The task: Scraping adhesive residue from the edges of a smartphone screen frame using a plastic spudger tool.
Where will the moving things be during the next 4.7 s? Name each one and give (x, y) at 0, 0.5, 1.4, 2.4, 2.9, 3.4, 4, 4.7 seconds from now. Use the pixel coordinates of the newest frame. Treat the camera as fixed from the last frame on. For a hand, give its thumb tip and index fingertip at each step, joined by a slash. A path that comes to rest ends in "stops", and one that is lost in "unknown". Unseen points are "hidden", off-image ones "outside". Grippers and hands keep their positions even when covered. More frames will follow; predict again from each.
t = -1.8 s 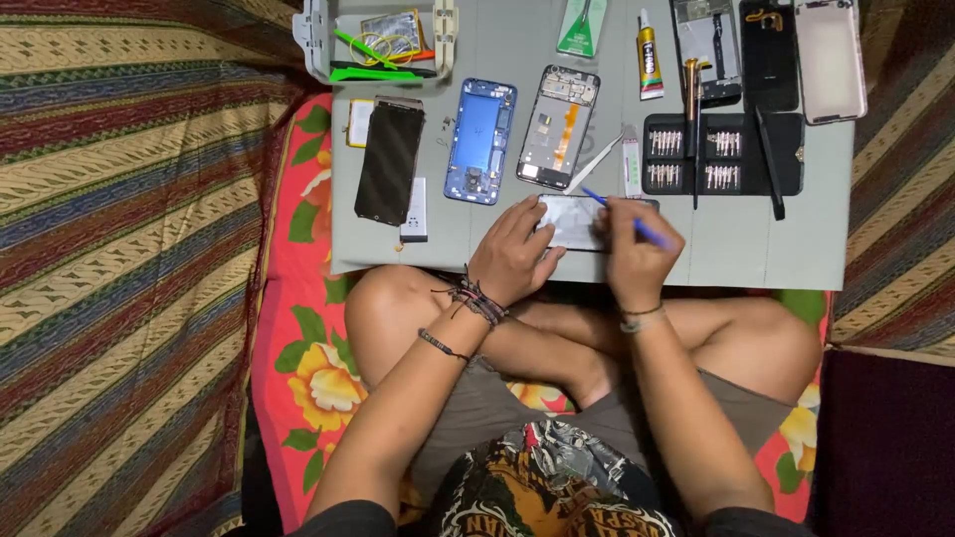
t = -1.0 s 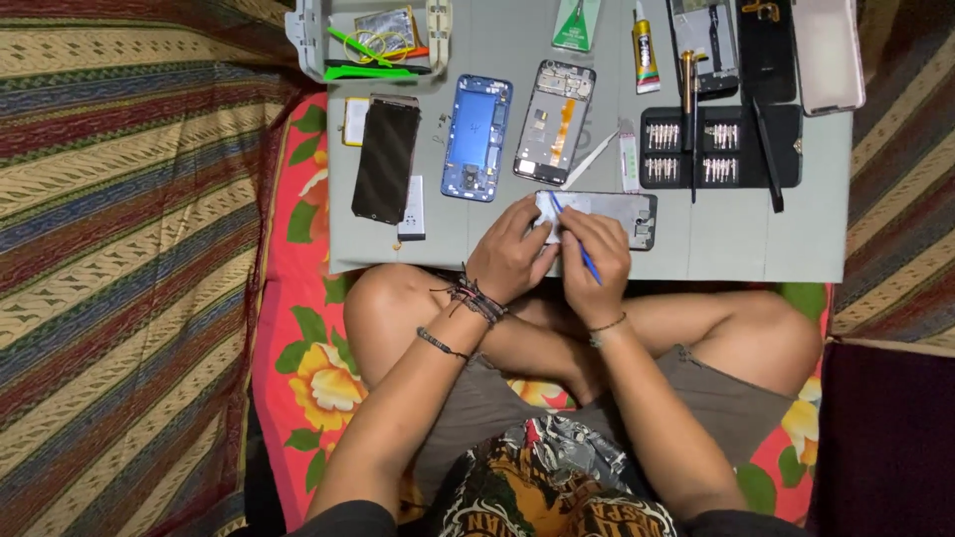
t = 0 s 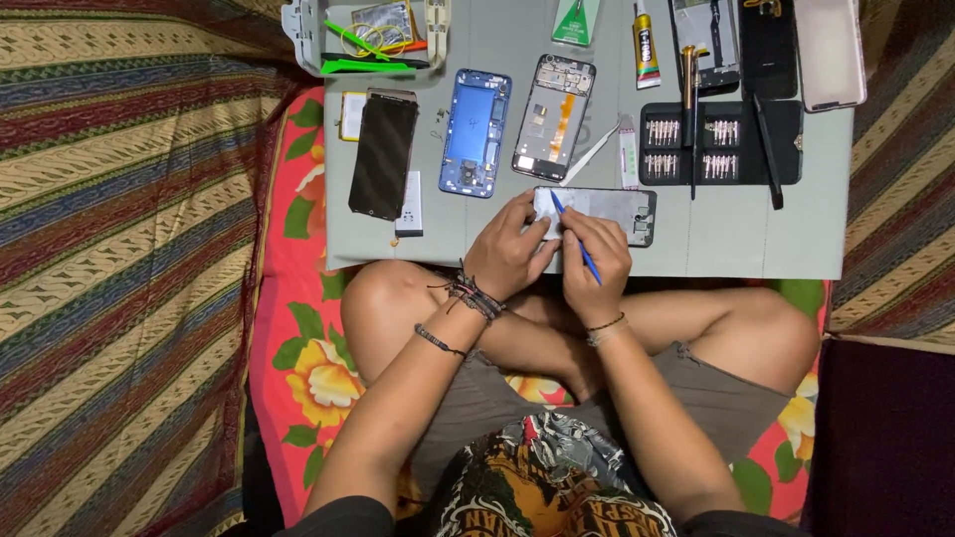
blue plastic spudger: (576, 237) (569, 236) (582, 221) (586, 218) (605, 215) (610, 215) (645, 210) (590, 246)
left hand: (557, 236)/(547, 219) (552, 234)/(545, 219) (557, 237)/(546, 217) (557, 236)/(540, 222) (548, 232)/(529, 225) (537, 193)/(533, 195) (551, 236)/(545, 210) (557, 243)/(548, 217)
right hand: (570, 228)/(558, 216) (559, 228)/(552, 215) (576, 212)/(561, 206) (578, 211)/(562, 208) (595, 207)/(581, 201) (606, 207)/(593, 204) (644, 201)/(630, 187) (576, 242)/(576, 224)

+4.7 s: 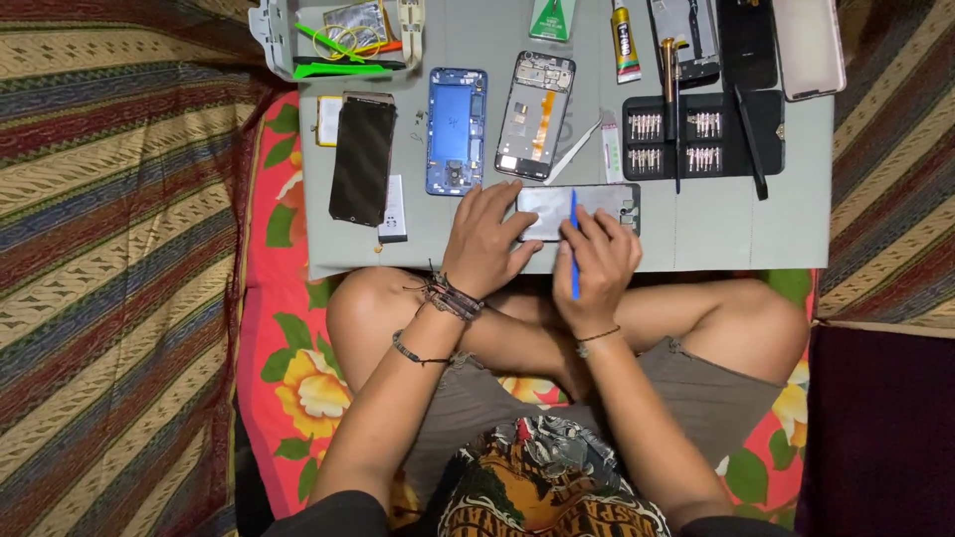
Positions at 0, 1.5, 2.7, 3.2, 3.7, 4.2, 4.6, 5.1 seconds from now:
blue plastic spudger: (575, 243) (560, 239) (558, 241) (578, 238) (577, 240) (571, 239) (576, 237) (553, 241)
right hand: (561, 239)/(560, 221) (552, 231)/(543, 224) (552, 238)/(540, 237) (573, 237)/(561, 234) (570, 238)/(560, 236) (564, 235)/(553, 229) (567, 234)/(558, 233) (544, 239)/(535, 239)

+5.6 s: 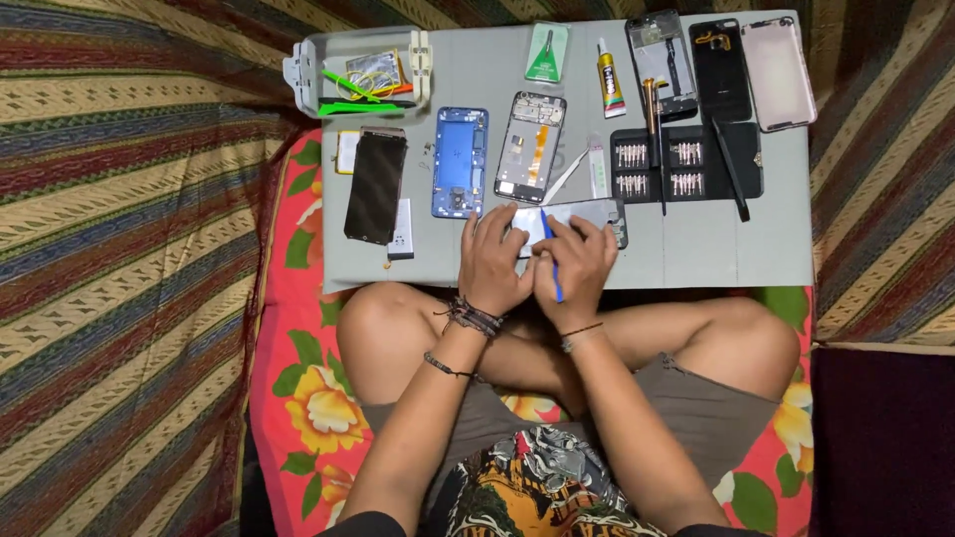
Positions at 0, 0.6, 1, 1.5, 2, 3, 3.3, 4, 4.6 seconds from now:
blue plastic spudger: (552, 255) (590, 238) (608, 220) (596, 223) (605, 236) (604, 239) (602, 242) (598, 242) (595, 241)
right hand: (543, 255)/(535, 255) (579, 235)/(568, 213) (595, 217)/(597, 212) (582, 219)/(585, 214) (591, 228)/(597, 226) (588, 231)/(588, 228) (586, 233)/(585, 230) stops

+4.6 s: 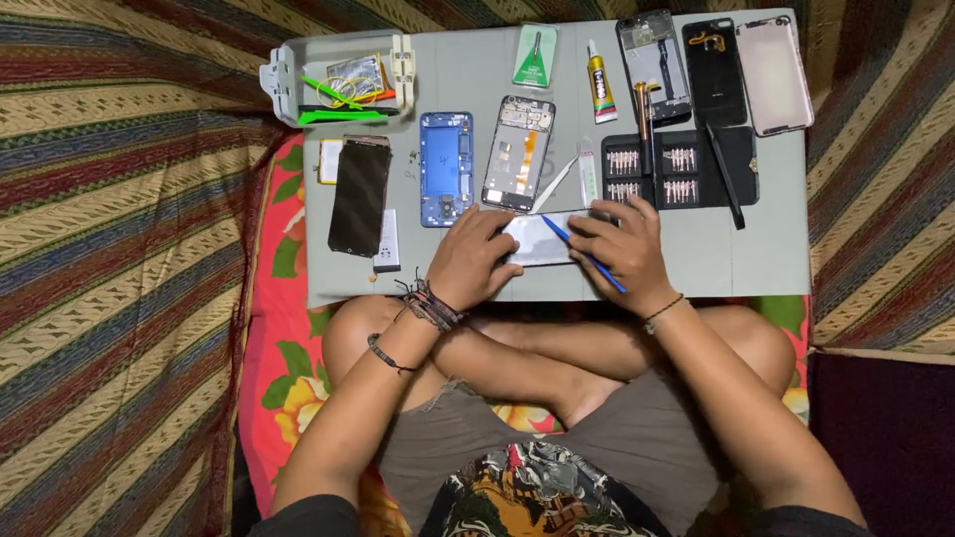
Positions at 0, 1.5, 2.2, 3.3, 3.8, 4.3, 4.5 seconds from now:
blue plastic spudger: (583, 252) (587, 248) (580, 250) (597, 249) (592, 248) (604, 239) (601, 241)
right hand: (568, 247)/(568, 242) (571, 245)/(567, 235) (562, 246)/(559, 237) (578, 241)/(576, 232) (577, 243)/(575, 234) (589, 232)/(588, 226) (584, 233)/(582, 228)

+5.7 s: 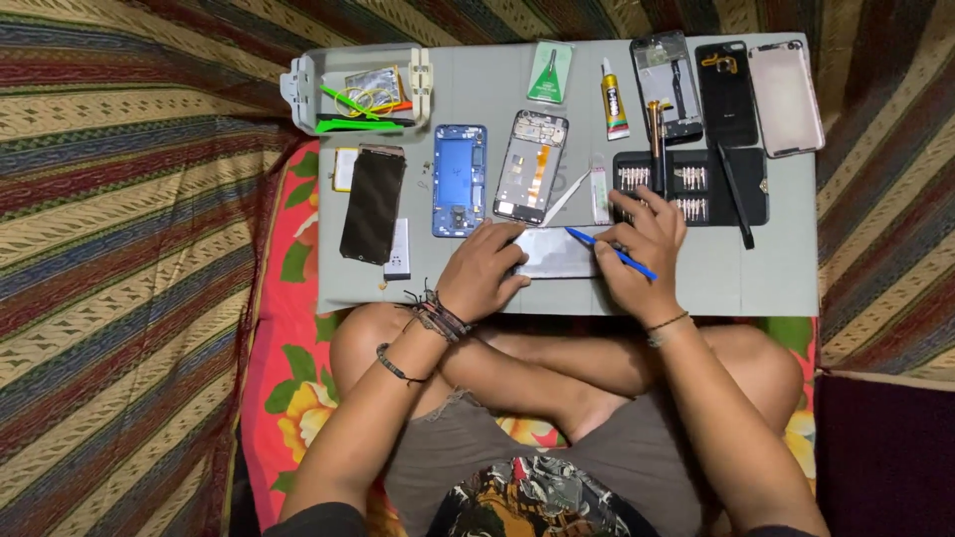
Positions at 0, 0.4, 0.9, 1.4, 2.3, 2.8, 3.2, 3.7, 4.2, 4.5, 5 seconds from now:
blue plastic spudger: (610, 252) (605, 251) (591, 249) (589, 252) (594, 250) (589, 250) (591, 252) (587, 246) (579, 248) (575, 249) (586, 247)
right hand: (595, 244)/(596, 243) (590, 240)/(589, 241) (572, 240)/(574, 240) (573, 243)/(574, 242) (573, 240)/(577, 239) (571, 241)/(573, 244) (573, 241)/(576, 245) (569, 237)/(570, 241) stops

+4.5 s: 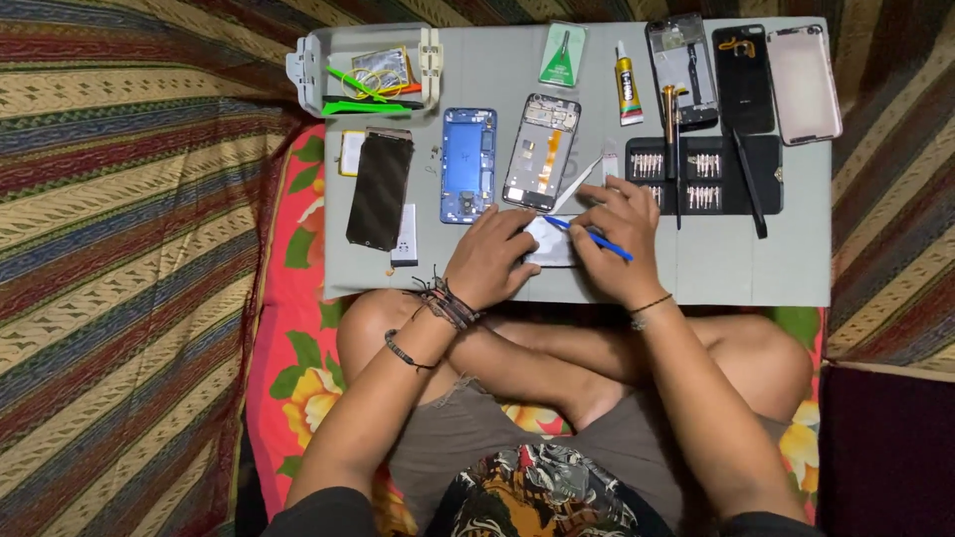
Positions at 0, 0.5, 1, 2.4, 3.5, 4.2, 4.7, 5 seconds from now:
left hand: (542, 270)/(528, 250) (540, 270)/(528, 250) (541, 270)/(529, 250) (539, 270)/(533, 234) (536, 269)/(533, 220) stops

